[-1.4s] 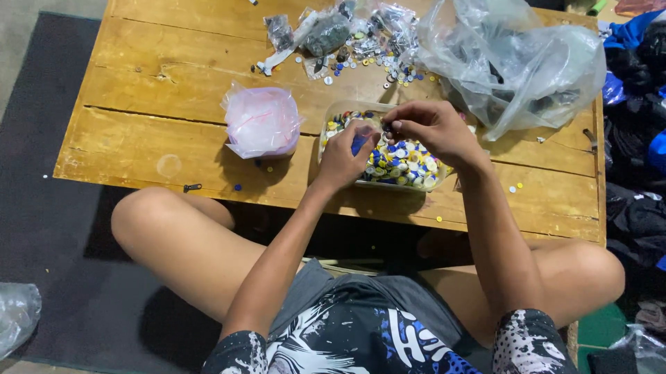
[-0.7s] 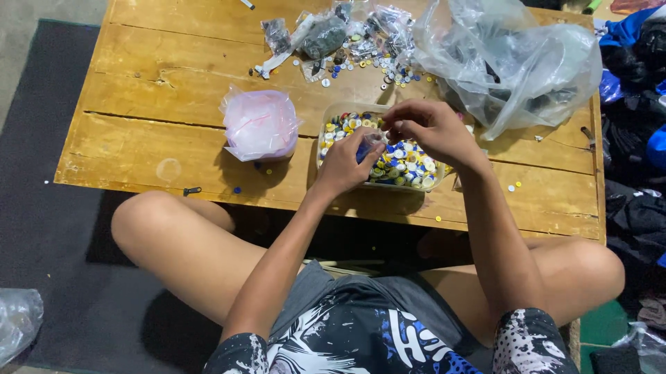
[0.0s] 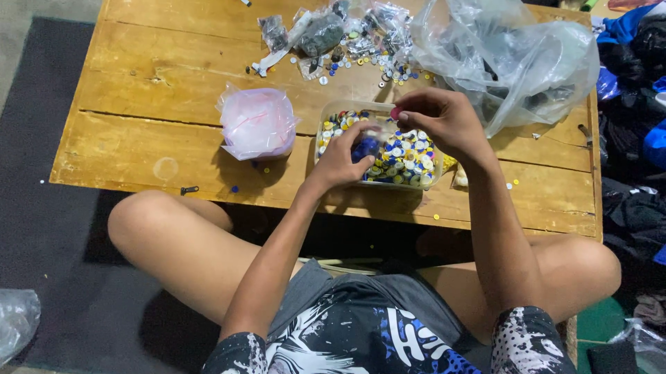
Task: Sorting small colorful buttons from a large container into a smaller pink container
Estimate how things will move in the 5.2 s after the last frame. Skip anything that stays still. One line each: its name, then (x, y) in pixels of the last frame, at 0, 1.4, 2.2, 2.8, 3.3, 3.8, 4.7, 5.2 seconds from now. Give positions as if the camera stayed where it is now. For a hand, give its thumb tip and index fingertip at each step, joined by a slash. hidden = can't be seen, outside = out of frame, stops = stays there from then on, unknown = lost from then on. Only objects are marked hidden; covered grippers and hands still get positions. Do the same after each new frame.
dark pink button: (396, 112) (457, 115) stops
left hand: (373, 160)/(379, 125) (370, 166)/(385, 136) (375, 160)/(386, 129) (372, 154)/(380, 122) (369, 152)/(375, 123) (366, 149)/(374, 124) (366, 156)/(378, 124) (361, 154)/(376, 124)
right hand: (399, 118)/(395, 104) (397, 145)/(387, 137) (387, 160)/(388, 153) (379, 149)/(385, 145) (370, 144)/(376, 136) (374, 143)/(378, 137) (371, 157)/(378, 147) (365, 155)/(371, 146)

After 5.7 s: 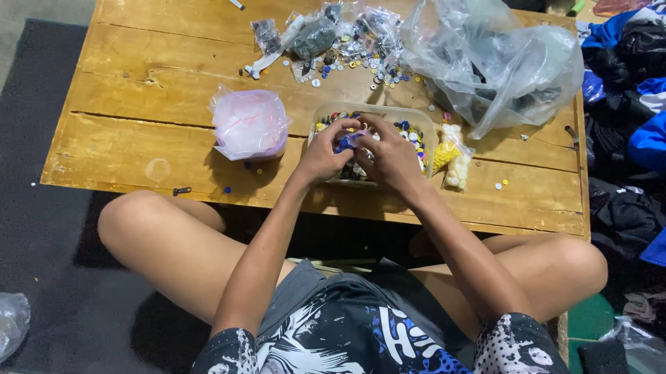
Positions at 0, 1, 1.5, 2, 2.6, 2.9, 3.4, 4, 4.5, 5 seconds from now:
small clear bag of blue buttons: (349, 141) (354, 148) (351, 142) (345, 135) (346, 135) (347, 134) (346, 134) (346, 135) (354, 142) (361, 148)
left hand: (347, 151)/(362, 124) (347, 157)/(367, 134) (367, 147)/(364, 138) (356, 128)/(361, 129) (358, 129)/(360, 130) (357, 130)/(359, 130) (358, 130)/(359, 127) (357, 129)/(359, 128) (370, 141)/(366, 133) (370, 157)/(372, 141)
right hand: (359, 152)/(361, 146) (367, 158)/(379, 150) (389, 140)/(392, 136) (381, 152)/(377, 138) (384, 138)/(380, 130) (388, 135)/(386, 130) (379, 142)/(384, 132) (385, 142)/(387, 132) (389, 130)/(384, 121) (384, 140)/(373, 130)

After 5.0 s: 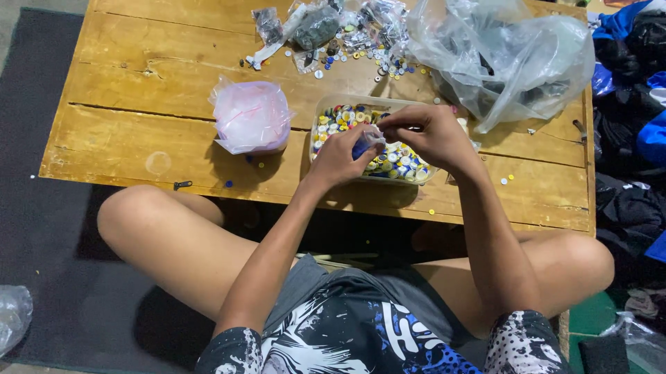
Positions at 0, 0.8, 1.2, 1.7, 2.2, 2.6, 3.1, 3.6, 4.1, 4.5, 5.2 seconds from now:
small clear bag of blue buttons: (366, 141) (349, 128) (351, 129) (353, 133) (355, 134) (355, 133) (363, 140) (365, 140) (337, 126) stops
left hand: (375, 151)/(377, 135) (370, 126)/(366, 121) (374, 127)/(366, 124) (373, 132)/(366, 128) (374, 133)/(367, 127) (373, 135)/(367, 128) (380, 145)/(374, 133) (372, 148)/(374, 135) (343, 112)/(350, 115) (346, 115)/(353, 118) (348, 115)/(354, 117)
right hand: (390, 134)/(379, 124) (396, 129)/(387, 119) (386, 143)/(382, 138) (392, 134)/(388, 122) (390, 132)/(386, 127) (383, 144)/(379, 135) (397, 107)/(389, 105) (385, 131)/(376, 117) (366, 154)/(362, 148) (382, 135)/(377, 129) (380, 136)/(379, 124)

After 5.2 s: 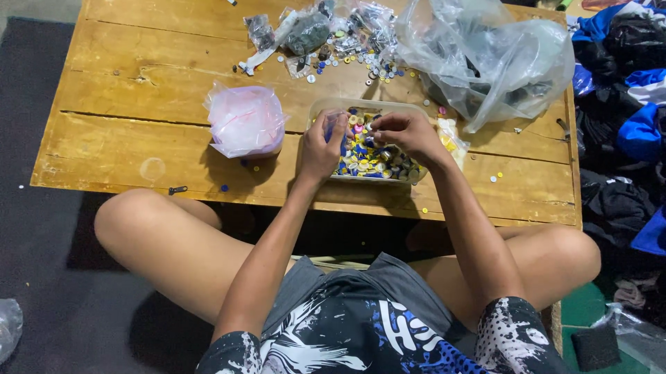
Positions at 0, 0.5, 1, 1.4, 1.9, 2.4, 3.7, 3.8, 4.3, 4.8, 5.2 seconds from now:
small clear bag of blue buttons: (334, 127) (334, 126) (339, 127) (358, 142) (361, 144) (361, 143) (340, 126) (342, 124) (346, 129) (350, 135) (358, 141)
blue button: hidden hidden hidden hidden hidden hidden hidden hidden (384, 138) (378, 132) (373, 124)
left hand: (342, 116)/(347, 118) (343, 117)/(348, 118) (349, 119)/(353, 121) (375, 145)/(368, 134) (375, 152)/(367, 140) (367, 153)/(367, 138) (352, 129)/(344, 108) (353, 130)/(346, 107) (363, 132)/(356, 115) (370, 139)/(359, 123) (373, 146)/(365, 132)
right hand: (373, 137)/(372, 125) (373, 136)/(372, 126) (390, 120)/(382, 115) (402, 129)/(380, 107) (382, 138)/(371, 121) (376, 139)/(368, 127) (403, 121)/(394, 118) (397, 134)/(386, 132) (390, 130)/(381, 125) (393, 130)/(376, 119) (389, 124)/(372, 109)

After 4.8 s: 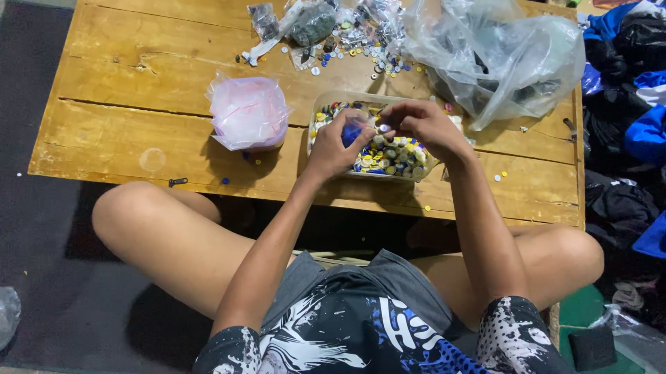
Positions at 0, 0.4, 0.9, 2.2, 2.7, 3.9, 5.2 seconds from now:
left hand: (376, 134)/(365, 118) (379, 142)/(371, 127) (376, 144)/(370, 116) (370, 133)/(360, 113) (373, 132)/(358, 121) (371, 123)/(363, 124) (366, 125)/(362, 122)
right hand: (399, 126)/(382, 114) (396, 120)/(379, 103) (397, 120)/(388, 107) (396, 129)/(384, 118) (394, 131)/(386, 119) (386, 134)/(382, 123) (395, 121)/(381, 108)

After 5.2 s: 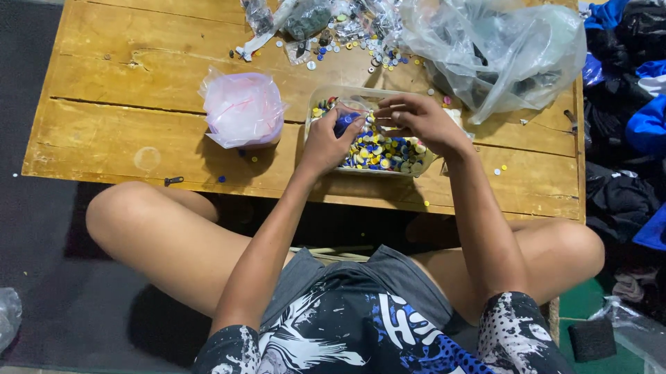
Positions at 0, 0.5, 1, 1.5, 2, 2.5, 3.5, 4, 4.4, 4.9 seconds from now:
small clear bag of blue buttons: (349, 118) (349, 119) (350, 120) (358, 127) (360, 131) (360, 130) (341, 117) stops
blue button: hidden (393, 118) (401, 112) (392, 107) (376, 115) hidden hidden hidden hidden hidden
left hand: (362, 121)/(358, 118) (366, 123)/(361, 118) (366, 125)/(360, 119) (374, 132)/(367, 124) (370, 139)/(367, 123) (376, 134)/(370, 125) (355, 111)/(352, 108) stops
right hand: (392, 116)/(378, 103) (395, 122)/(384, 104) (406, 113)/(392, 97) (401, 108)/(384, 96) (379, 119)/(364, 88) (398, 101)/(383, 75) (364, 154)/(358, 137) (385, 125)/(379, 120) (375, 131)/(373, 118) (392, 114)/(381, 108)

